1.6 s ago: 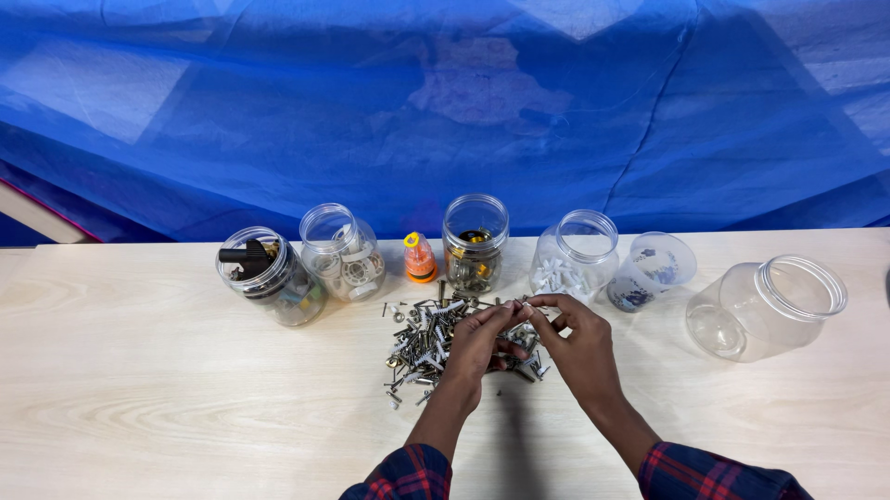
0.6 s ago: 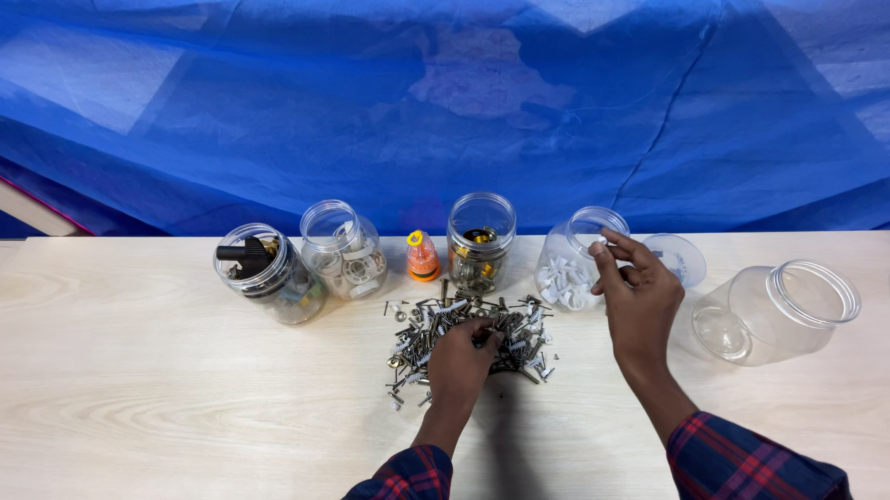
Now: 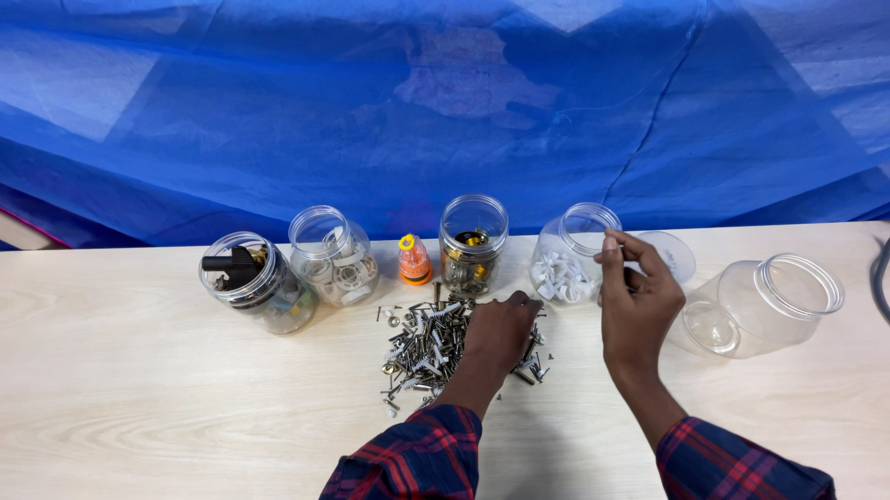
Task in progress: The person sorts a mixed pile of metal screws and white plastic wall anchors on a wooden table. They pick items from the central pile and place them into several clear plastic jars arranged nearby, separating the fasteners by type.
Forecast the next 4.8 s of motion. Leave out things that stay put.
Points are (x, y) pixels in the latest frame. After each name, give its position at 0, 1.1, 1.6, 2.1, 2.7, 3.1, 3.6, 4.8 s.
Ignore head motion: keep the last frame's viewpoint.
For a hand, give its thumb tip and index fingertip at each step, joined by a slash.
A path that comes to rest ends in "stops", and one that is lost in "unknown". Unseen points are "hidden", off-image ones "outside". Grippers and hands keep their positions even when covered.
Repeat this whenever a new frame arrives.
white plastic wall anchor: hidden hidden hidden hidden (526, 316) (573, 287) hidden hidden
left hand: (521, 324)/(534, 310) (527, 321)/(522, 313) (525, 327)/(518, 310) (518, 326)/(511, 313) (519, 318)/(521, 323) (513, 313)/(515, 313) (508, 311)/(511, 302) (515, 320)/(510, 310)
right hand: (610, 245)/(607, 234) (562, 310)/(562, 293) (565, 312)/(564, 297) (563, 314)/(561, 297) (529, 329)/(530, 310) (563, 293)/(565, 282) (604, 236)/(608, 233) (550, 335)/(551, 326)

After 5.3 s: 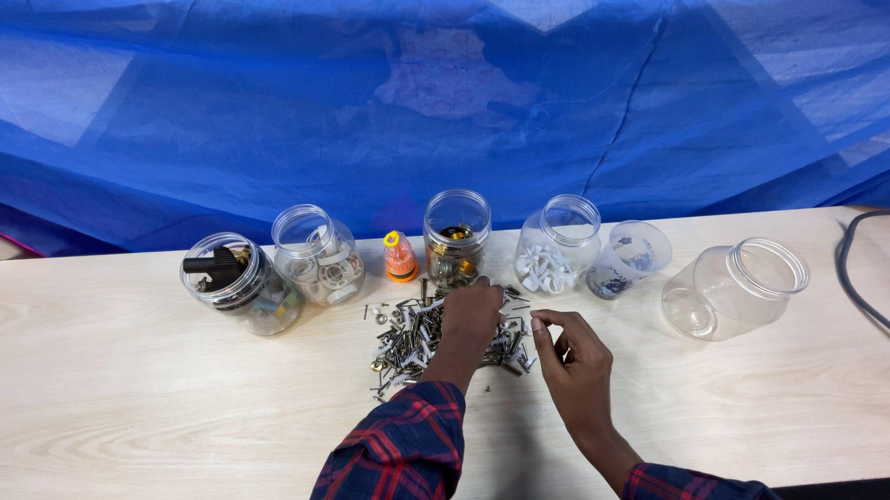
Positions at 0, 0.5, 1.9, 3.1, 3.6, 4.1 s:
white plastic wall anchor: hidden hidden hidden hidden (480, 301) (574, 204)
left hand: (502, 320)/(493, 304) (497, 315)/(492, 309) (520, 305)/(527, 312) (406, 314)/(397, 315) (476, 303)/(480, 308) (371, 316)/(367, 307)
right hand: (534, 325)/(534, 317) (535, 324)/(535, 316) (525, 312)/(521, 292) (539, 305)/(536, 295) (489, 317)/(485, 295) (573, 217)/(581, 195)

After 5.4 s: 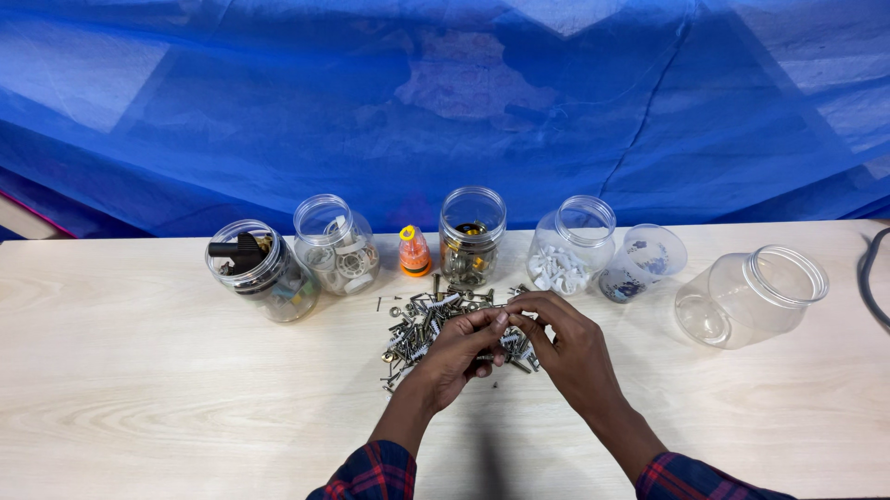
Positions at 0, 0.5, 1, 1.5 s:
left hand: (506, 314)/(517, 323) (420, 302)/(420, 303) (398, 338)/(392, 336) (395, 331)/(387, 333)
right hand: (518, 324)/(510, 306) (579, 226)/(580, 218) (569, 256)/(565, 249) (523, 313)/(519, 302)

